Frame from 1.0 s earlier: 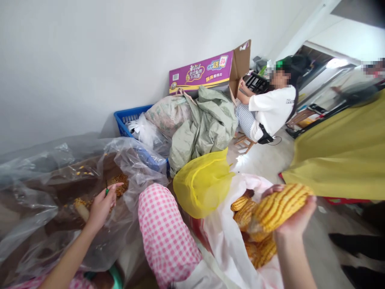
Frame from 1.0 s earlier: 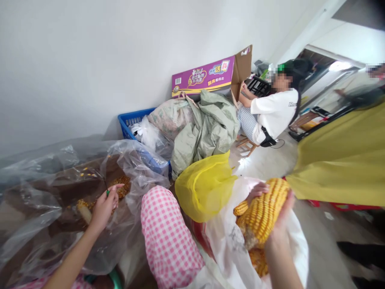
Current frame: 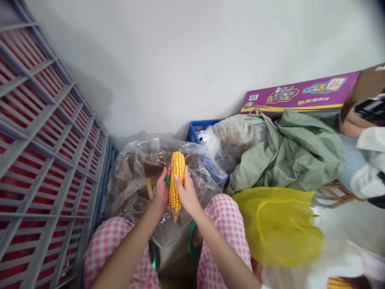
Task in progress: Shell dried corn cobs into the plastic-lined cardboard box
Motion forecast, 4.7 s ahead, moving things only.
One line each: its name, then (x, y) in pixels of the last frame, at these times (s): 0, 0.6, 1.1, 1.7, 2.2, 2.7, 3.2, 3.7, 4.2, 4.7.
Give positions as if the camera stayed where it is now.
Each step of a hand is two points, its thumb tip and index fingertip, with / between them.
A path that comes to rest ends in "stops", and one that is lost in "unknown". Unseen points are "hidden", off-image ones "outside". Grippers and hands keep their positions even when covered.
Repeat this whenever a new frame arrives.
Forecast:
long orange-yellow corn cob: (177, 182) (173, 176) (170, 181) (170, 172) (174, 172) (168, 170) (171, 178) (174, 178) (176, 181) (178, 181)
small green tool: (168, 179) (164, 177) (164, 176) (164, 176) (163, 176) (159, 173) (163, 177) (164, 175) (167, 178) (169, 178)
left hand: (167, 168)/(174, 165) (161, 166)/(166, 166) unknown
right hand: (176, 178)/(184, 166) (178, 200)/(177, 210) (175, 209)/(171, 215) (190, 188)/(179, 196) (183, 190)/(182, 203) (196, 189)/(195, 196) (181, 190)/(185, 202) (208, 179)/(206, 194) (184, 182)/(187, 194) (186, 180)/(188, 188)

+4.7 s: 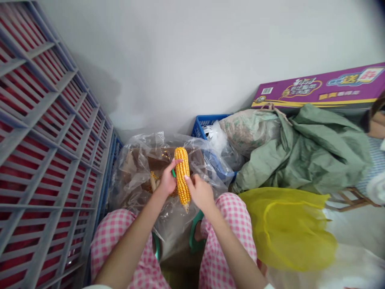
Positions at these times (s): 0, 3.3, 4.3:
long orange-yellow corn cob: (183, 177) (181, 190) (185, 193)
right hand: (191, 176)/(193, 185) (178, 204)/(179, 191) (179, 205)/(181, 198)

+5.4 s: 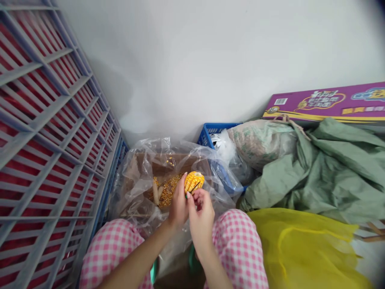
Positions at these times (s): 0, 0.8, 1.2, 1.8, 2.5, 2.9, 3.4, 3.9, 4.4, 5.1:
long orange-yellow corn cob: (194, 184) (180, 188) (181, 189) (181, 188) (181, 188) (181, 189) (181, 188) (182, 192) (181, 188) (182, 188)
left hand: (190, 192)/(188, 177) (190, 180)/(182, 169) stops
right hand: (189, 197)/(191, 197) (188, 164)/(182, 162) (187, 162)/(181, 163) (185, 163)/(181, 165) (185, 166)/(181, 164) (186, 166)/(181, 166) (186, 166)/(181, 163) (184, 166)/(183, 168) (188, 163)/(183, 163) (188, 159)/(183, 167)

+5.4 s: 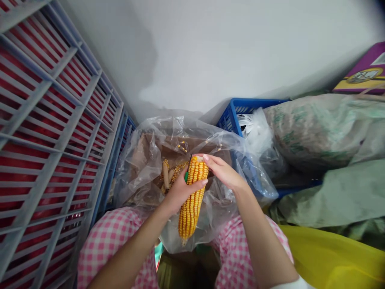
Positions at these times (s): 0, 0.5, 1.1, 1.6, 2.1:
long orange-yellow corn cob: (192, 197) (193, 200) (192, 201) (186, 187) (196, 177)
left hand: (206, 181)/(200, 171) (205, 181)/(199, 172) (204, 182)/(197, 173) (178, 158)/(185, 159) (192, 172)/(200, 174)
right hand: (203, 157)/(193, 156) (201, 155)/(190, 160) (202, 155)/(190, 161) (194, 167)/(192, 162) (192, 198)/(190, 181)

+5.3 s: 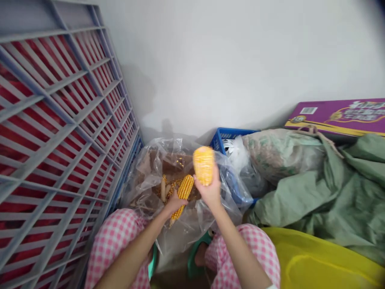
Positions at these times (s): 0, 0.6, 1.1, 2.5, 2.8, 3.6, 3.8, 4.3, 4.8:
long orange-yellow corn cob: (182, 197) (179, 190) hidden (174, 212) (174, 213) (179, 195) (183, 180) (188, 176) (185, 178)
pale yellow corn cob: (204, 166) (200, 170) (196, 170) (210, 173) (197, 187) (204, 174) (206, 175) (200, 172) (203, 168)
left hand: (187, 202)/(183, 192) (184, 196)/(178, 187) unknown
right hand: (199, 178)/(211, 161) (201, 182)/(210, 171) (200, 181)/(208, 169) (199, 190)/(205, 175) (198, 196)/(201, 185) (206, 174)/(201, 174) (203, 177)/(203, 171) (196, 168)/(199, 172) (203, 162)/(202, 165)

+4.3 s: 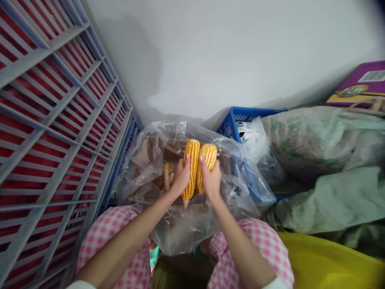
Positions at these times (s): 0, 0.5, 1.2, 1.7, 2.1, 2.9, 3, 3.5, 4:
long orange-yellow corn cob: (191, 169) (188, 172) (195, 171) (196, 178) (198, 179) (198, 173) (197, 175) (197, 177) (194, 185)
pale yellow corn cob: (206, 165) (211, 161) (211, 162) (215, 179) (220, 182) (222, 177) (220, 178) (223, 185) (222, 181)
left hand: (186, 155)/(190, 161) (184, 159)/(190, 164) (200, 181)/(192, 171) (196, 187)/(193, 173) (197, 188)/(194, 174) (196, 183)/(193, 169) (197, 186)/(193, 173) (201, 188)/(196, 175) (203, 190)/(200, 179)
right hand: (201, 161)/(205, 164) (211, 154)/(209, 156) (207, 171)/(213, 151) (210, 175)/(211, 164) (216, 171)/(214, 165) (220, 163)/(213, 159) (216, 166)/(212, 162) (218, 176)/(213, 168) (224, 162)/(213, 164)

